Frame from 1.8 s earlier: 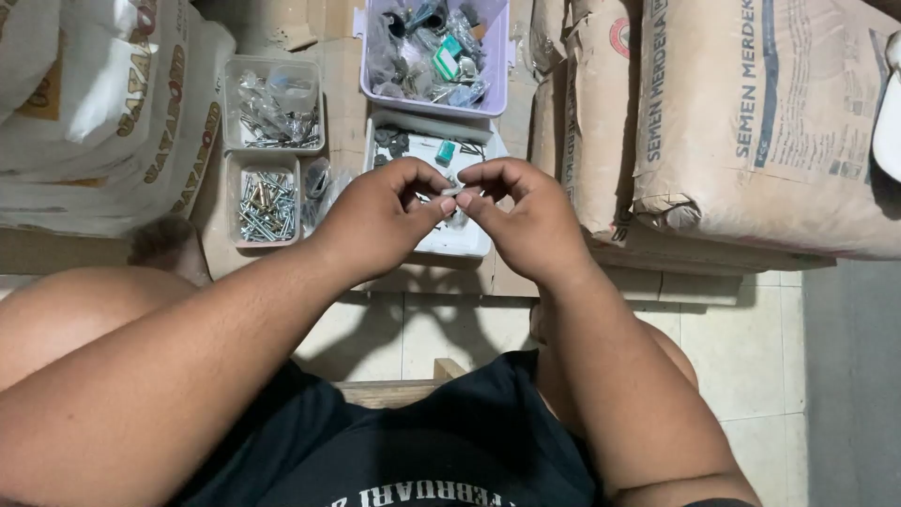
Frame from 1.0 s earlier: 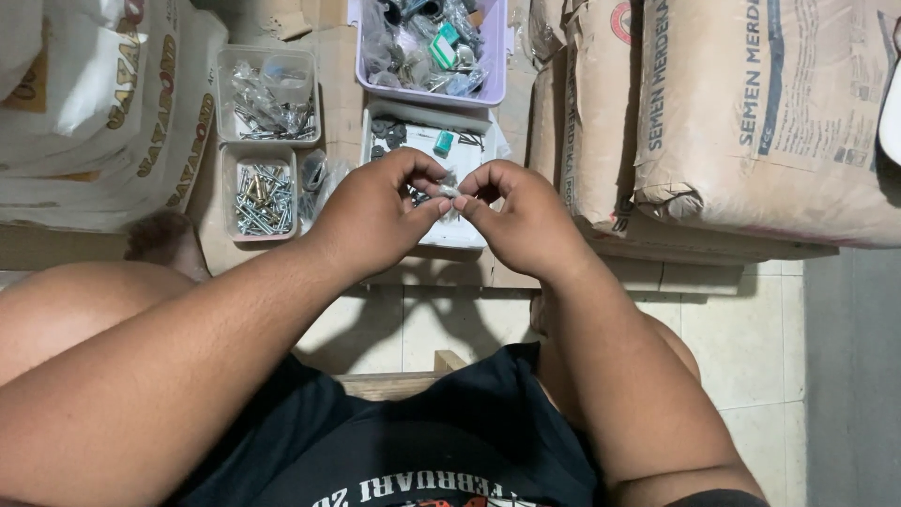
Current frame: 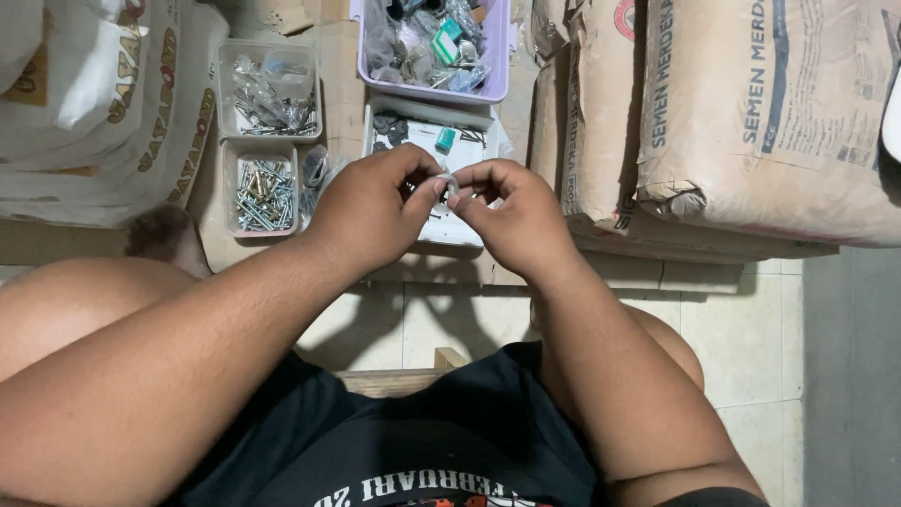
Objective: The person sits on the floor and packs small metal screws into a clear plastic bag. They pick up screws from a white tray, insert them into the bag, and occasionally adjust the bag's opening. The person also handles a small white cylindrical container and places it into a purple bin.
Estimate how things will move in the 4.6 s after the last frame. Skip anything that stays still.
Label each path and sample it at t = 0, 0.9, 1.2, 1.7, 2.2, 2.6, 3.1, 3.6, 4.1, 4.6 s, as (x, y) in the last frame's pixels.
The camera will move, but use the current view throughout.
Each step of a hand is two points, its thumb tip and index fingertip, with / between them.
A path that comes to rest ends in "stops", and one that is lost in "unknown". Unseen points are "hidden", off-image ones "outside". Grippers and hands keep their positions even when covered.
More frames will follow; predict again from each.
small clear plastic bag of black screws: (446, 189) (448, 186) (443, 195) (442, 194) (442, 208) (439, 202) stops
left hand: (432, 182)/(434, 173) (426, 187)/(424, 169) (427, 195)/(419, 183) (418, 198)/(422, 176) (427, 206)/(426, 190) (420, 198)/(418, 183) (425, 209)/(424, 197) (420, 197)/(421, 187) (423, 202)/(422, 181) (417, 197)/(427, 180)
right hand: (457, 198)/(455, 177) (470, 188)/(469, 182) (471, 194)/(469, 193) (466, 192)/(465, 193) (457, 204)/(447, 198) (457, 196)/(454, 184) (446, 200)/(448, 185) (455, 193)/(458, 184) (456, 195)/(457, 188) (458, 196)/(461, 191)

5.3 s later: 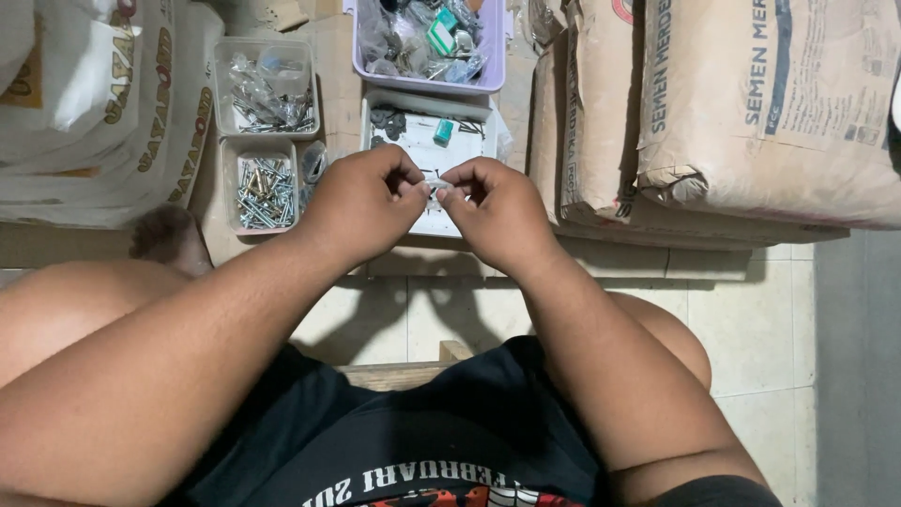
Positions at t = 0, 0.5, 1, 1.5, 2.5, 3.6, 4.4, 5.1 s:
small clear plastic bag of black screws: (435, 190) (440, 183) (431, 181) (434, 191) (430, 200) (433, 193) (424, 208) (439, 189)
left hand: (408, 185)/(413, 182) (428, 209)/(434, 178) (419, 176)/(425, 169) (415, 166)/(427, 179) (424, 166)/(436, 186) (419, 155)/(435, 179) (425, 176)/(432, 206) (398, 193)/(430, 159)
right hand: (452, 190)/(447, 180) (464, 170)/(463, 167) (469, 182)/(459, 153) (476, 173)/(466, 165) (462, 197)/(458, 176) (474, 194)/(460, 178) (460, 203)/(443, 197) (470, 183)/(467, 170)

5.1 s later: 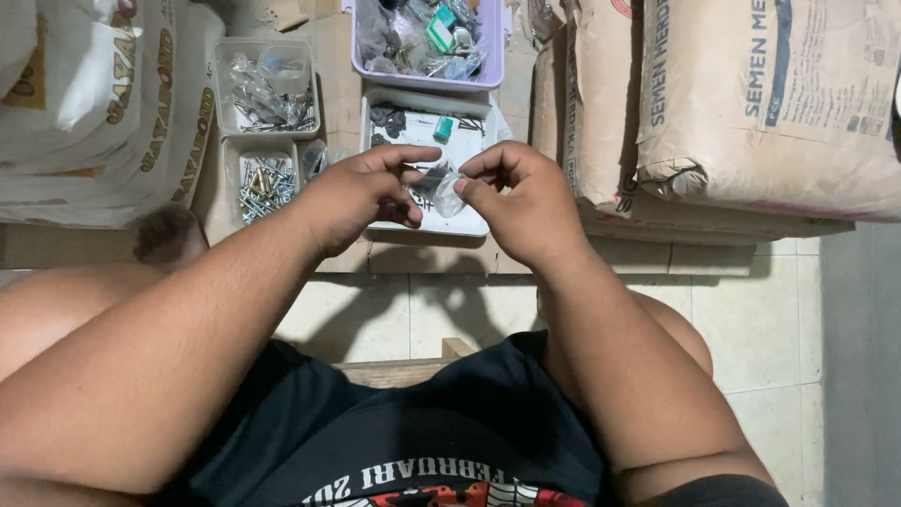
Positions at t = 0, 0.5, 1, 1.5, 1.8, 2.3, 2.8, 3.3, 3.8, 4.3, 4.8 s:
small clear plastic bag of black screws: (438, 187) (440, 203) (407, 138) (422, 140) (414, 138) (401, 124) (409, 101) (392, 71) (385, 82) (391, 93) (393, 99)
left hand: (398, 191)/(429, 158) (437, 234)/(440, 187) (407, 178)/(407, 129) (429, 179)/(419, 135) (423, 174)/(418, 134) (405, 152)/(398, 109) (412, 124)/(404, 82) (382, 92)/(381, 44) (378, 105)/(377, 56) (384, 119)/(382, 66) (385, 125)/(384, 74)
right hand: (468, 181)/(466, 167) (467, 174)/(462, 172) (433, 340)/(433, 328) (426, 407)/(428, 404) (406, 366)/(423, 356) (476, 235)/(483, 190) (487, 196)/(498, 170) (465, 206)/(465, 187) (466, 209)/(463, 195) (467, 204)/(468, 196) (479, 194)/(478, 193)

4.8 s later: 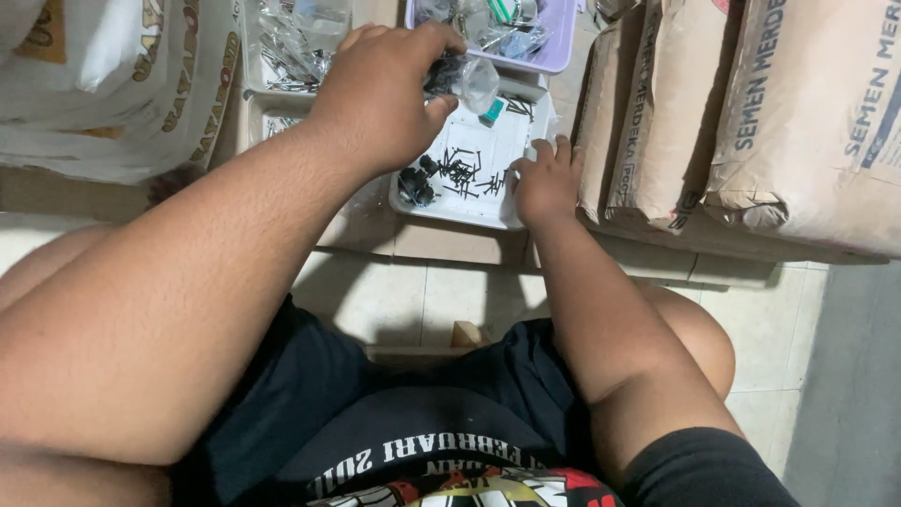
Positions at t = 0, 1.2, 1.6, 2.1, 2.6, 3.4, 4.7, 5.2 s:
small clear plastic bag of black screws: (463, 80) (466, 88) (474, 103) (488, 124) (498, 133) (497, 139) (484, 119) (447, 89)
black screw: hidden hidden (514, 149) (538, 121) (528, 127) hidden hidden hidden
left hand: (451, 109)/(457, 49) (456, 118)/(463, 70) (459, 128)/(454, 84) (468, 144)/(466, 99) (481, 154)/(481, 112) (481, 152)/(491, 108) (475, 147)/(472, 112) (432, 112)/(438, 75)
right hand: (517, 179)/(515, 177) (524, 182)/(520, 174) (528, 148)/(530, 147) (558, 118)/(565, 116) (543, 124)/(549, 122) (522, 141)/(528, 143) (524, 128)/(518, 126) (505, 151)/(511, 118)

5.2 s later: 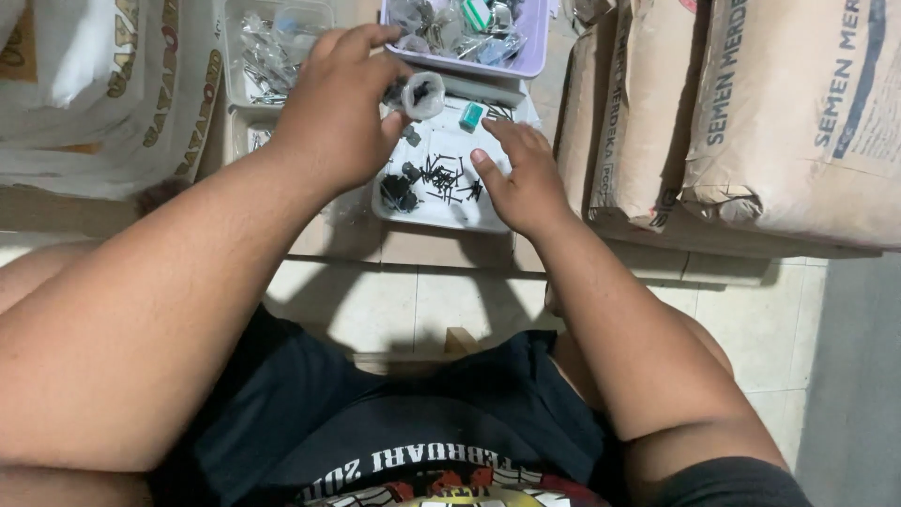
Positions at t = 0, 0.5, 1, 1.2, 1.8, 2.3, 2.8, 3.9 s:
small clear plastic bag of black screws: (415, 96) (388, 105) (410, 134) (428, 143) (442, 140) (442, 118) (450, 120) (485, 157)
black screw: hidden hidden hidden hidden hidden (475, 174) (498, 125) (516, 158)
left hand: (402, 118)/(405, 82) (373, 122)/(368, 82) (371, 128)/(375, 127) (402, 130)/(401, 125) (393, 146)/(418, 135) (424, 137)/(428, 109) (434, 139)/(441, 106) (471, 176)/(473, 145)
right hand: (478, 155)/(485, 123) (458, 209)/(479, 150) (467, 168)/(469, 162) (472, 171)/(469, 178) (478, 163)/(475, 155) (482, 169)/(484, 160) (515, 127)/(517, 125) (534, 156)/(539, 158)

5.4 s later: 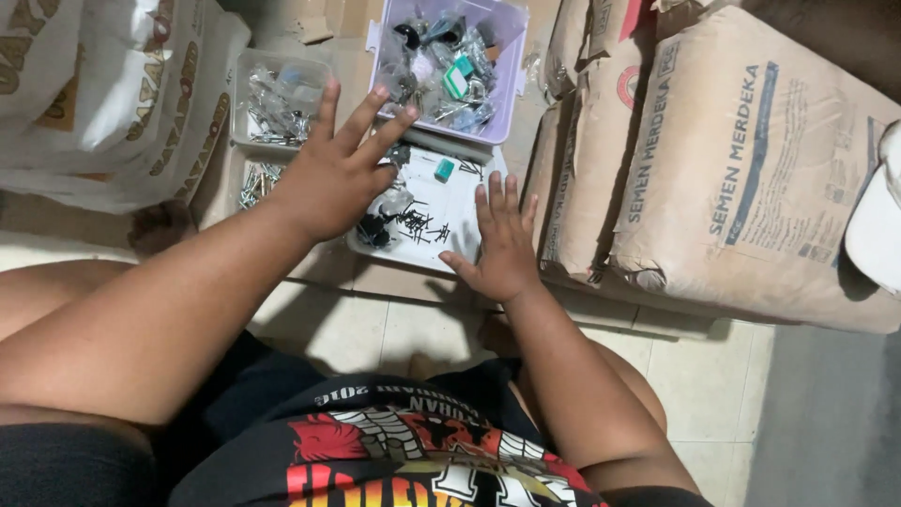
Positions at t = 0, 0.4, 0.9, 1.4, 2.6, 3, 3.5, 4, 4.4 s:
small clear plastic bag of black screws: (393, 199) (399, 218) (405, 220) (389, 193) (395, 194) (406, 209) (414, 239) (422, 235) (429, 241)
black screw: hidden hidden hidden hidden (443, 230) (456, 199) (421, 243) hidden hidden
left hand: (373, 186)/(376, 183) (375, 215)/(396, 203) (386, 225)/(390, 212) (371, 203)/(373, 187) (375, 208)/(381, 183) (390, 224)/(398, 195) (402, 245)/(411, 216) (417, 254)/(421, 226) (421, 279)/(415, 230)
right hand: (441, 255)/(479, 188) (461, 243)/(461, 235) (444, 237)/(449, 233) (444, 238)/(444, 241) (454, 227)/(457, 221) (464, 207)/(486, 182) (431, 245)/(435, 222) (449, 253)/(446, 229) (441, 249)/(447, 231)

